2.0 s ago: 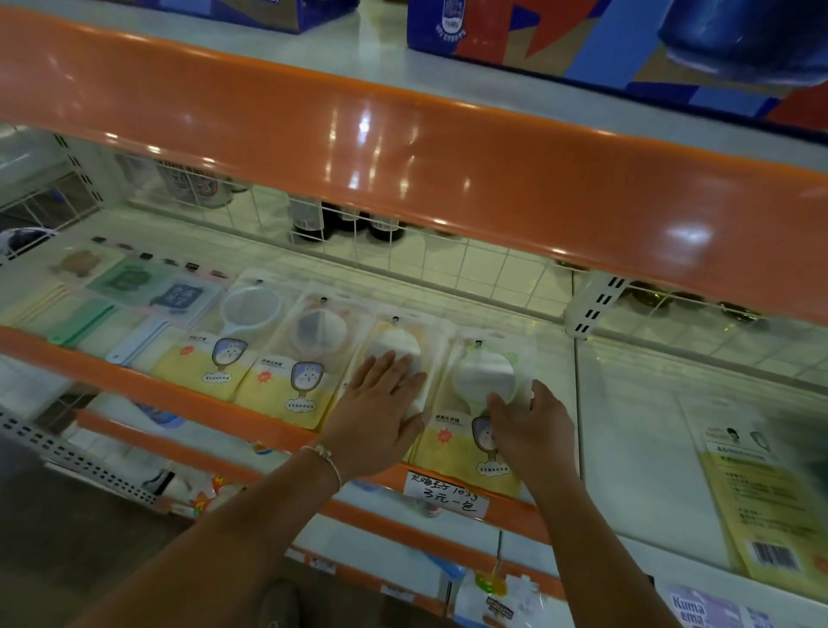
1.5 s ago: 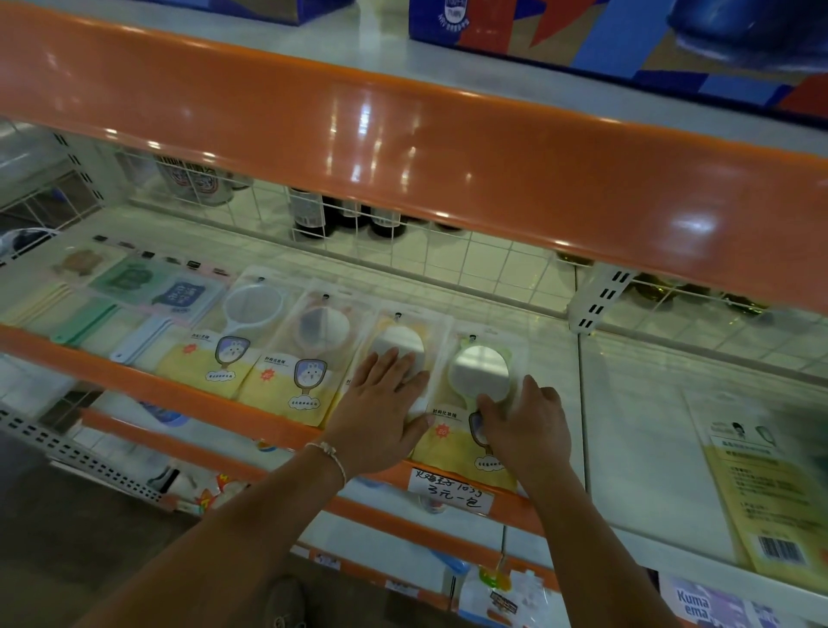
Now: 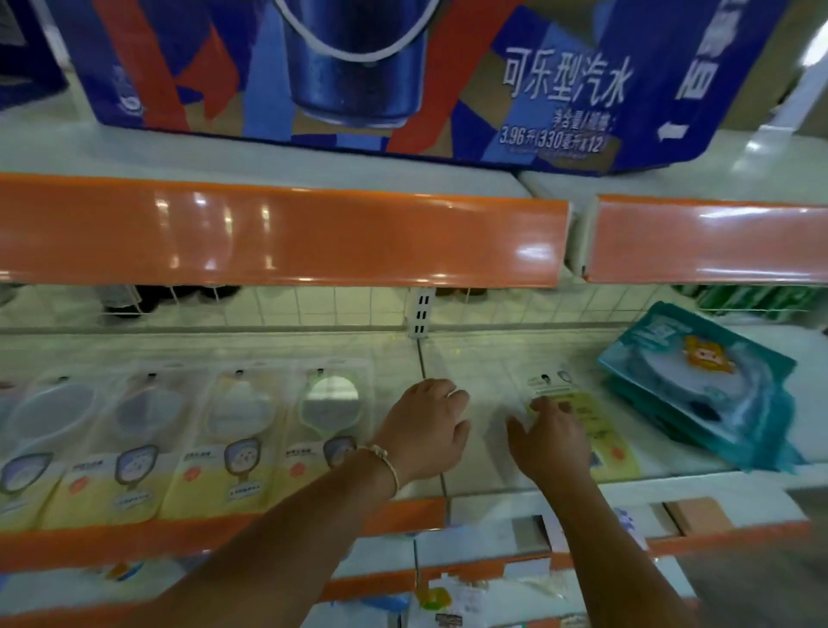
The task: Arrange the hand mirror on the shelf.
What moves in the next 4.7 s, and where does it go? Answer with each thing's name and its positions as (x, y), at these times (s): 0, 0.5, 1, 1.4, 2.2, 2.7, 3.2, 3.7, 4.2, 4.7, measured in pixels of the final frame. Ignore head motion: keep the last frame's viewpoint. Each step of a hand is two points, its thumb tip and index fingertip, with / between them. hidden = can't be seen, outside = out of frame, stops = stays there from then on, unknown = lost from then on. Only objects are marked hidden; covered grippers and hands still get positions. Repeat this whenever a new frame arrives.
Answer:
green hand mirror in yellow packet: (577, 417) (575, 410) (503, 394) (427, 400) (341, 428) (320, 433) (316, 429) (313, 429) (307, 431) (315, 432)
left hand: (467, 418)/(460, 399) (487, 425)/(480, 405) (459, 398)/(456, 406) (393, 380)/(406, 386) (285, 419)/(287, 407) (278, 448)/(276, 435) (284, 457)/(278, 436) (286, 455)/(279, 433) (297, 473)/(277, 437) (305, 503)/(283, 432)
right hand: (510, 416)/(533, 407) (550, 435)/(552, 421) (538, 367)/(536, 383) (486, 385)/(475, 410) (368, 395)/(367, 410) (355, 396)/(363, 410) (346, 403)/(371, 393) (340, 427)/(362, 412) (342, 435)/(358, 443) (343, 436)/(359, 439)

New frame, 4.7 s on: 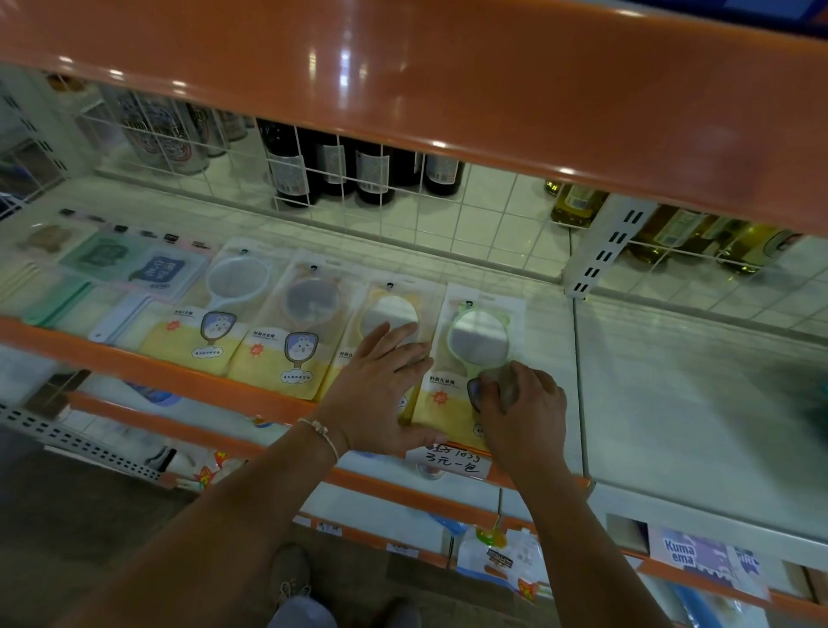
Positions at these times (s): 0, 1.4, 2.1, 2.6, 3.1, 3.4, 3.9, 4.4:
left hand: (443, 432)/(428, 356) (444, 432)/(441, 356) (393, 359)/(387, 325) (392, 370)/(390, 326) (361, 348)/(361, 309) (323, 336)/(319, 302) (299, 331)/(290, 291) (272, 315)/(259, 286)
right hand: (485, 378)/(498, 386) (493, 378)/(498, 367) (466, 354)/(506, 325) (457, 360)/(488, 334) (452, 346)/(483, 320) (393, 335)/(420, 305) (378, 338)/(405, 311) (424, 341)/(452, 316)

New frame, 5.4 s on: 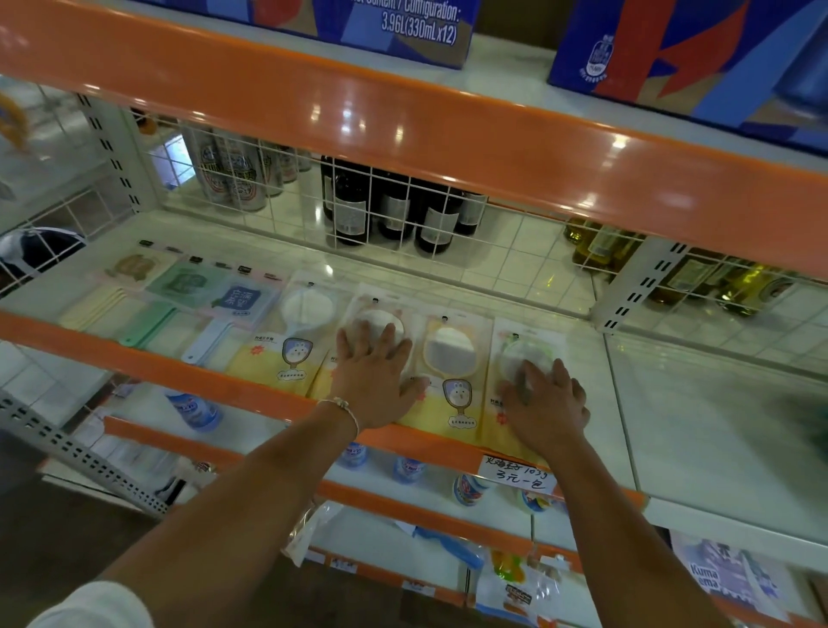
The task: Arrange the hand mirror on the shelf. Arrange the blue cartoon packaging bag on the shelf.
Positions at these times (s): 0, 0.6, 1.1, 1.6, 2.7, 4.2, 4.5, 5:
left hand: (424, 376)/(406, 335) (492, 416)/(484, 372) (513, 394)/(505, 355) (651, 407)/(690, 372) outside (587, 335)/(593, 362) (587, 383)/(590, 371) (597, 402)/(613, 395)
right hand: (504, 384)/(523, 361) (514, 392)/(540, 369) (546, 384)/(561, 377) (708, 403)/(714, 380) outside (697, 412)/(681, 410) (695, 394)/(681, 395) (715, 375)/(698, 380)

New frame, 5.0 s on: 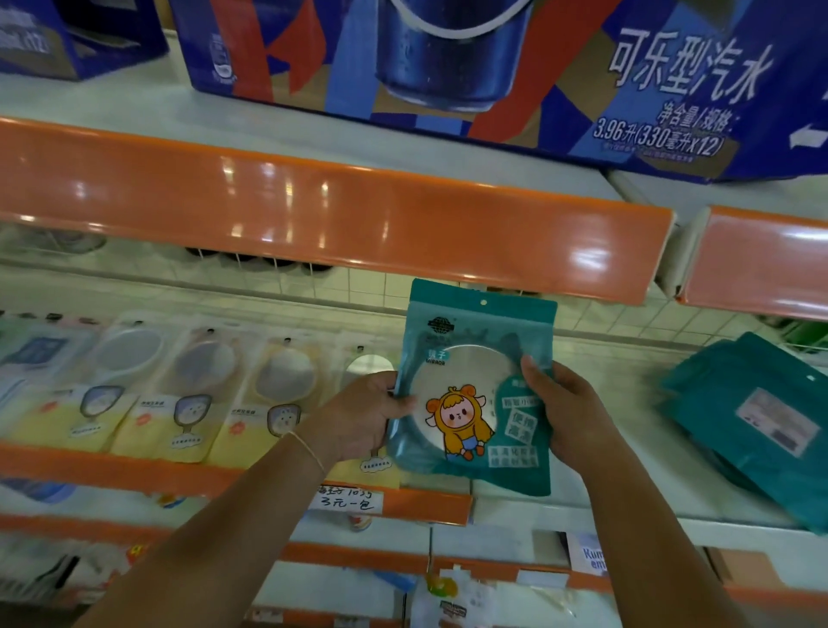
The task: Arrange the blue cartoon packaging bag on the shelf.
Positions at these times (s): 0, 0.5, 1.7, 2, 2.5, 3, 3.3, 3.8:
teal cartoon bag with white mirror: (474, 386) (489, 396) (473, 412) (470, 409) (478, 405) (507, 384) (505, 375) (486, 413)
left hand: (415, 408)/(428, 398) (380, 360)/(380, 344) (440, 481)/(430, 478) (427, 464)/(428, 449) (427, 472)/(425, 471) (428, 465)/(441, 458) (405, 494)/(429, 488) (411, 466)/(422, 475)
right hand: (518, 363)/(510, 370) (520, 405)/(525, 389) (528, 422)/(523, 409) (519, 436)/(527, 409) (528, 421)/(533, 400) (538, 413)/(532, 401) (540, 398)/(536, 388) (519, 418)/(521, 414)

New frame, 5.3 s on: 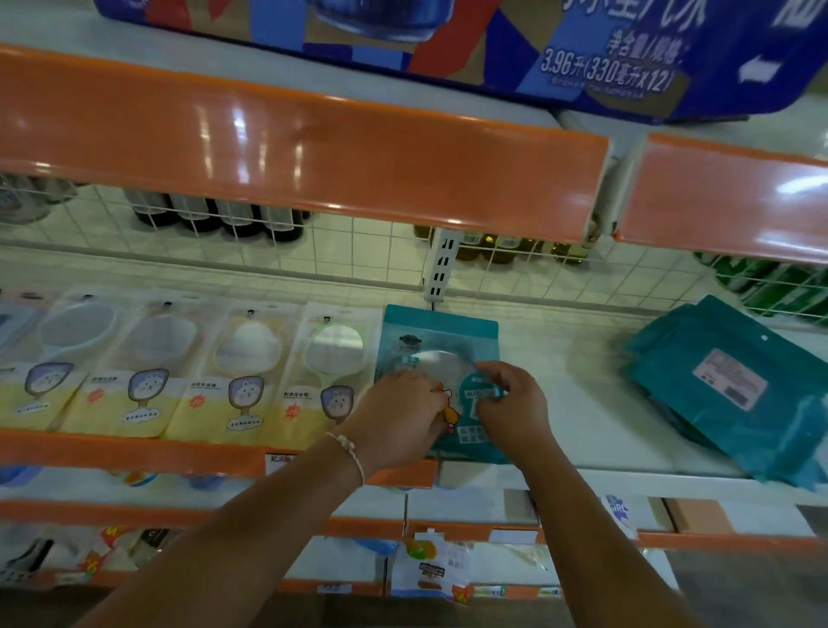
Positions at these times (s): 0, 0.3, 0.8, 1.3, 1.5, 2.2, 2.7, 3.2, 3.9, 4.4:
teal cartoon bag with white mirror: (440, 379) (448, 378) (465, 388) stops
teal cartoon bag with orange mirror: (732, 383) (732, 383) (726, 381) (717, 380) (696, 379) (495, 366) (413, 373) (452, 313) (444, 348) (439, 333)
left hand: (446, 417)/(439, 408) (499, 396)/(488, 394) (672, 371)/(646, 375) (669, 378)/(673, 376) (649, 367)/(656, 350) (436, 345)/(438, 349) (370, 351)/(377, 354) (353, 297)/(356, 354) (385, 349)/(404, 329) (425, 370)/(426, 354)
right hand: (485, 402)/(477, 368) (544, 373)/(538, 387) (742, 401)/(754, 392) (757, 394)/(809, 375) (740, 383)/(795, 359) (552, 372)/(545, 363) (456, 375)/(446, 373) (492, 353)/(487, 341) (544, 328)/(511, 325) (467, 359)/(466, 351)

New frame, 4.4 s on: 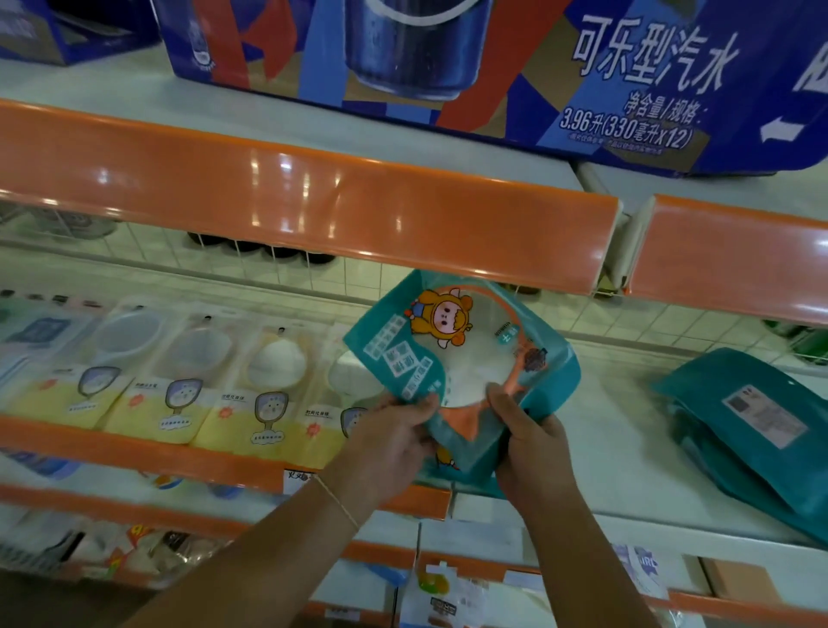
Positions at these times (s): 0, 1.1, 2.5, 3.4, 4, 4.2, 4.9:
teal cartoon bag with orange mirror: (459, 363) (449, 395) (623, 445) (649, 448) (670, 448) stops
teal bag with white barcode label: (759, 422) (759, 422) (759, 422) (759, 422) (748, 417) (742, 418) (657, 407)
left hand: (443, 400)/(445, 383) (416, 351)/(417, 360) (546, 451)/(520, 407) (591, 463)/(560, 417) (697, 432)/(673, 434) (711, 437)/(693, 447) (666, 409)/(672, 413)
right hand: (486, 392)/(485, 383) (498, 411)/(491, 396) (622, 458)/(638, 453) (618, 462)/(628, 446) (738, 451)/(756, 428) (743, 464)/(755, 438) (708, 467)/(690, 460)

